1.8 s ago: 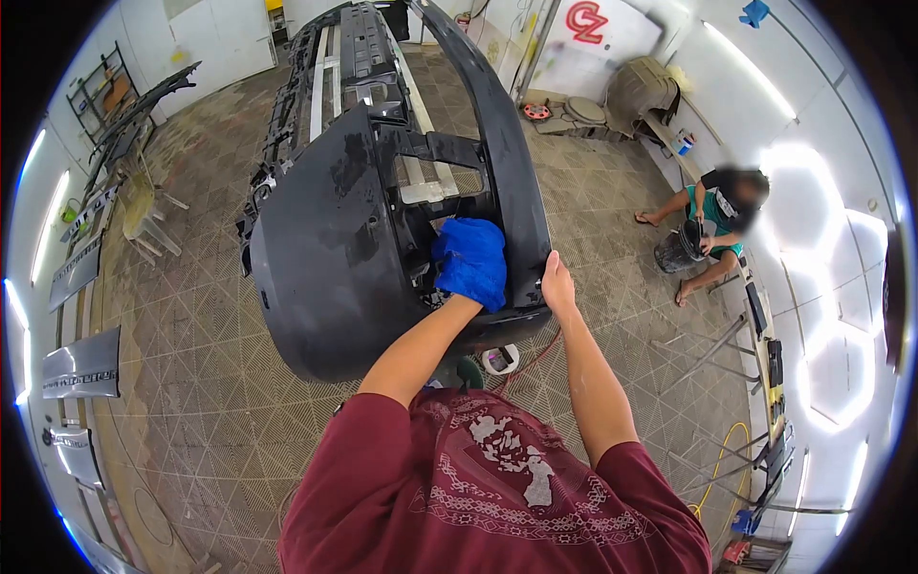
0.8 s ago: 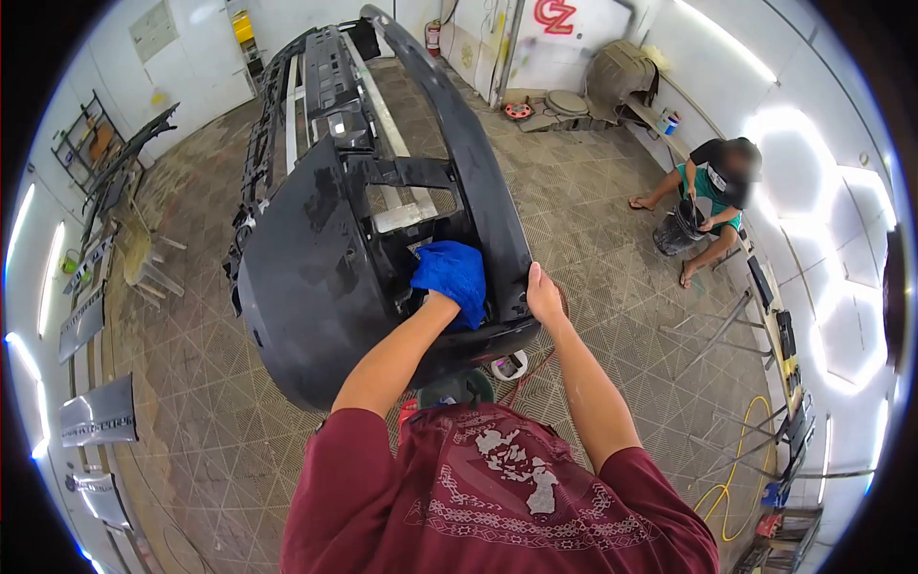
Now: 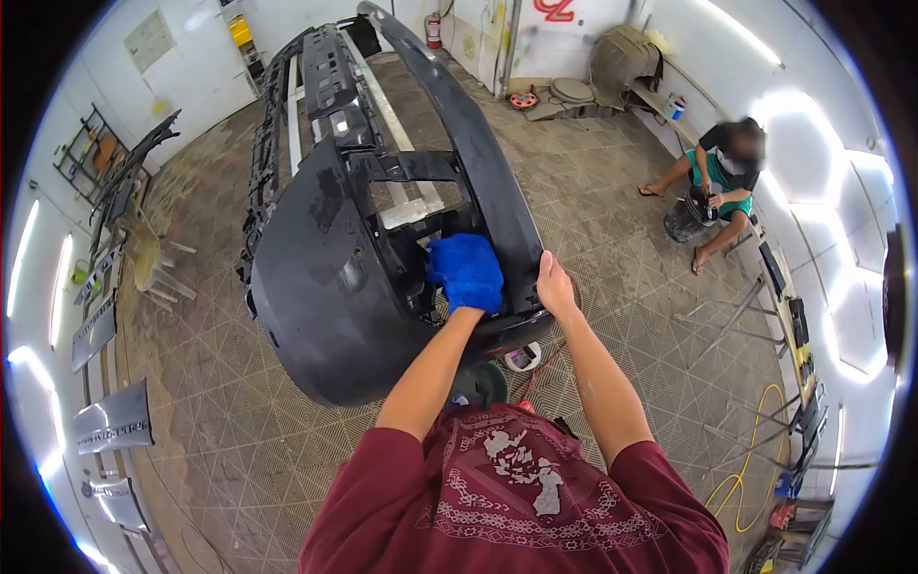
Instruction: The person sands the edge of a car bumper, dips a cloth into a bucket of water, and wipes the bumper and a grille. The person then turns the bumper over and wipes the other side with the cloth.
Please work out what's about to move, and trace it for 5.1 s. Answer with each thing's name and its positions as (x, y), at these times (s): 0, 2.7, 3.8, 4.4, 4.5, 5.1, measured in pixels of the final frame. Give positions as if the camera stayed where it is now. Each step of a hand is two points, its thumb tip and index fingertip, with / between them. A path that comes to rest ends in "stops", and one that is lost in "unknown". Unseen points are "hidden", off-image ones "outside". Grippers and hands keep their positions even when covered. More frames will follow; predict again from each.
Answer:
blue microfiber cloth: (466, 271) (443, 235) (408, 220) (388, 231) (396, 239) (518, 201)
left hand: (479, 254)/(470, 241) (452, 209)/(445, 205) (427, 186)/(406, 181) (407, 220)/(401, 194) (424, 242)/(420, 213) (550, 222)/(540, 188)
right hand: (546, 248)/(544, 253) (546, 249)/(543, 254) (549, 250)/(544, 256) (550, 251)/(544, 260) (553, 251)/(546, 260) (574, 255)/(586, 237)

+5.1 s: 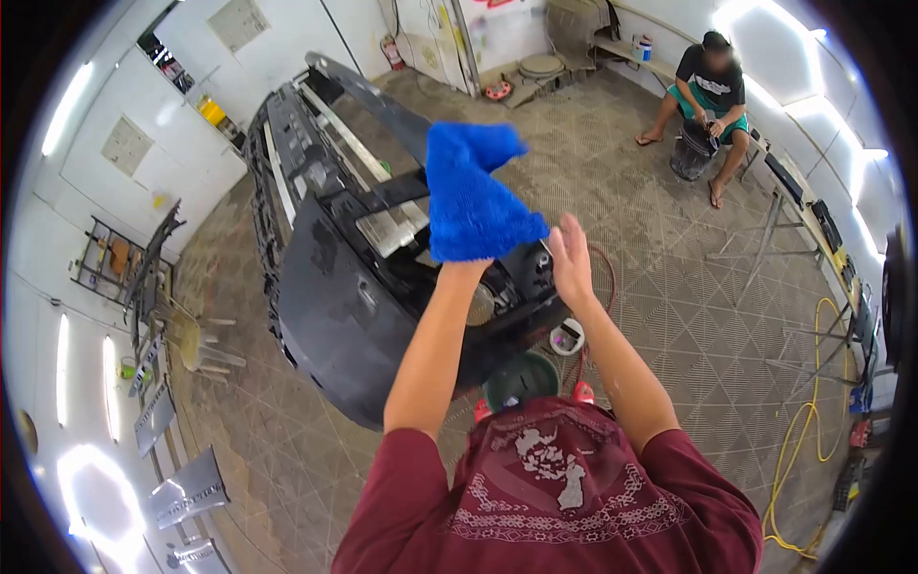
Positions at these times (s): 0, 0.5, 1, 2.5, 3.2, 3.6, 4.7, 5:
blue microfiber cloth: (473, 198) (527, 263) (461, 287) (560, 291) (562, 314) (530, 335) (450, 396) (569, 316)
left hand: (510, 207)/(490, 179) (539, 347)/(536, 315) (431, 365)/(440, 358) (371, 204)/(367, 189) stops
right hand: (555, 229)/(565, 208) (534, 207)/(543, 188) (460, 261)/(456, 230) (561, 267)/(581, 263) (582, 300)/(586, 302) (518, 317)/(545, 304) (466, 379)/(479, 383) (568, 303)/(582, 300)

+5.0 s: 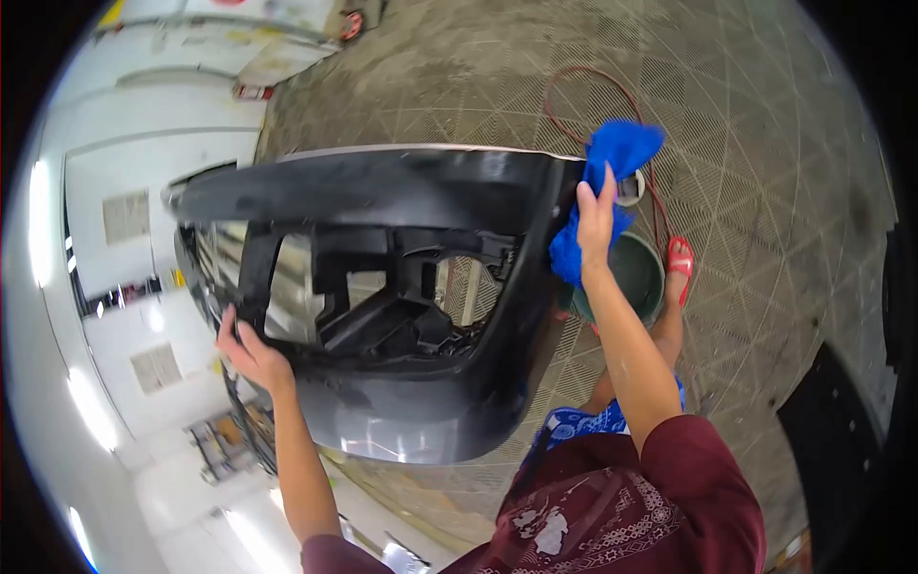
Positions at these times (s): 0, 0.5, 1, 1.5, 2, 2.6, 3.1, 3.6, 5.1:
blue microfiber cloth: (600, 198) (480, 298) (477, 344) (311, 486) (424, 483) (227, 396) (376, 417) (294, 435) (439, 470)
left hand: (241, 321)/(230, 306) (230, 327)/(209, 318) (216, 341)/(196, 340) (306, 460)/(315, 428) (370, 534)/(377, 504) (374, 461)/(385, 445) (373, 459)/(385, 445) (373, 459)/(387, 446) (359, 482)/(378, 453)
right hand: (582, 181)/(600, 158) (458, 306)/(448, 255) (465, 320)/(453, 295) (260, 512)/(240, 467) (447, 454)/(439, 418) (236, 401)/(204, 384) (384, 420)/(361, 409) (309, 437)/(277, 429) (453, 464)/(429, 476)

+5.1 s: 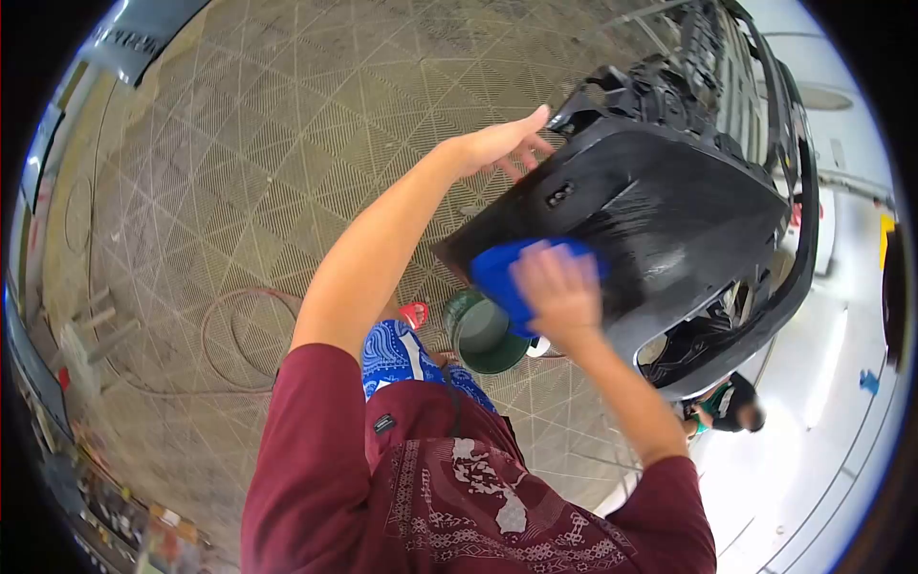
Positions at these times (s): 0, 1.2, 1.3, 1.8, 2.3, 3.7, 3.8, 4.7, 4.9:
blue microfiber cloth: (528, 278) (731, 258) (680, 275) (630, 392) (532, 349) (653, 397) (661, 399) (694, 348) (700, 348)
left hand: (542, 103)/(545, 148) (579, 152)/(564, 174) (571, 171)/(556, 188) (580, 192)/(564, 207) (574, 180)/(561, 203) (581, 162)/(555, 185) (583, 171)/(556, 194) (561, 147)/(555, 184) (555, 145)/(553, 187)
right hand: (539, 308)/(525, 261) (720, 256)/(755, 250) (666, 289)/(691, 275) (637, 397)/(630, 408) (549, 367)/(530, 349) (646, 396)/(656, 399) (655, 396)/(668, 399) (681, 352)/(710, 352) (693, 347)/(711, 348)

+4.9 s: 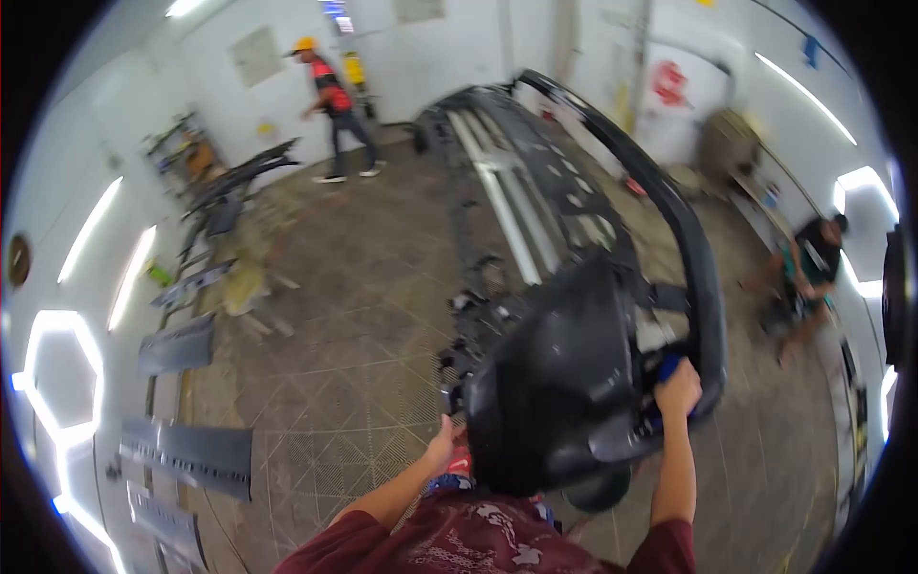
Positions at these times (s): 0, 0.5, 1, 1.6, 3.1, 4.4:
blue microfiber cloth: (671, 372) (702, 406) (675, 369) (667, 389) (679, 389) (661, 368)
left hand: (446, 412)/(476, 420) (447, 412)/(477, 419) (446, 422)/(468, 416) (456, 425)/(451, 420) (545, 457)/(545, 450) (502, 441)/(483, 433)
right hand: (665, 379)/(679, 361) (716, 390)/(728, 381) (666, 378)/(681, 354) (671, 377)/(683, 366) (666, 352)/(678, 341) (664, 358)/(673, 346)

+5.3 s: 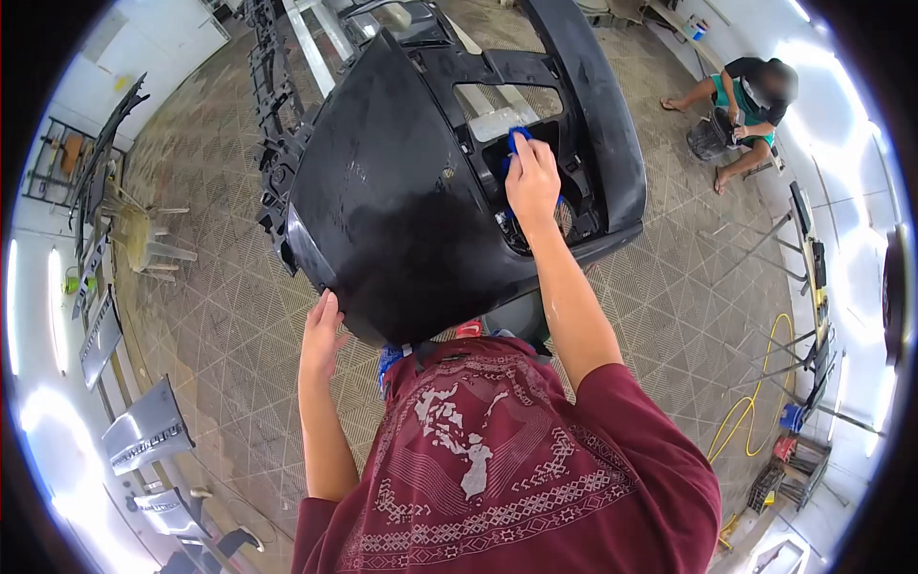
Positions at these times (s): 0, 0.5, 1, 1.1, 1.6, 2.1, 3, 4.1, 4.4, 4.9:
blue microfiber cloth: (518, 143) (511, 182) (538, 170) (536, 169) (630, 240) (590, 223) (582, 224) (569, 235) (571, 241) (584, 265)
right hand: (518, 149)/(518, 132) (513, 179)/(507, 168) (535, 190)/(538, 166) (529, 190)/(536, 163) (690, 222)/(679, 189) (577, 216)/(575, 230) (568, 225)/(575, 234) (557, 211)/(559, 209) (561, 213)/(564, 214) (605, 240)/(604, 237)

